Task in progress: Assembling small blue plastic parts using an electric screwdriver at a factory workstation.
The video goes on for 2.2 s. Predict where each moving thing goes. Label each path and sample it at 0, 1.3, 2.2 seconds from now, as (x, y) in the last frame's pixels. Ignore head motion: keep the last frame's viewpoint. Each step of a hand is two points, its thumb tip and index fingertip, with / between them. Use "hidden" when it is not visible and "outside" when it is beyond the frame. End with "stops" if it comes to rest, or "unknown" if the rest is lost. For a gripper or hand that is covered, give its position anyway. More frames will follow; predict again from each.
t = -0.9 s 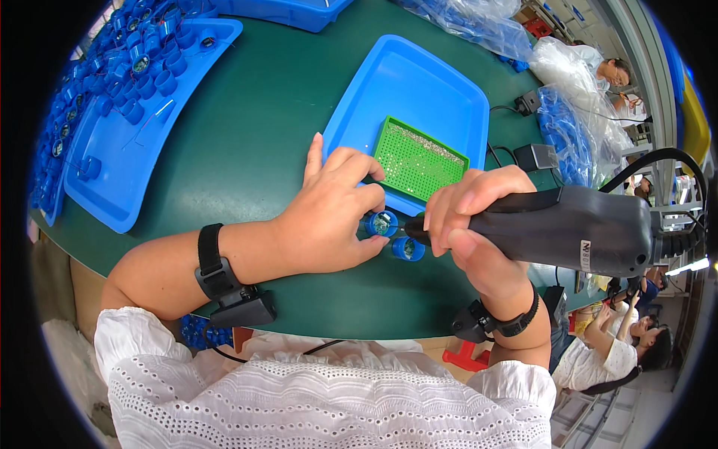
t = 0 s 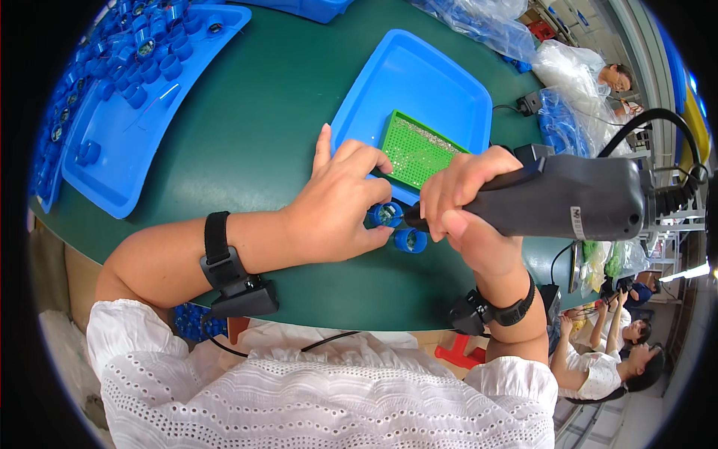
dark gray electric screwdriver: (541, 199) (563, 158) (556, 150)
small blue plastic cap with circuit board: (386, 214) (314, 181) (314, 181)
left hand: (375, 230)/(375, 207) (386, 250)/(390, 229) (385, 257)/(392, 227)
right hand: (444, 220)/(462, 191) (493, 149)/(505, 123) (481, 146)/(494, 117)

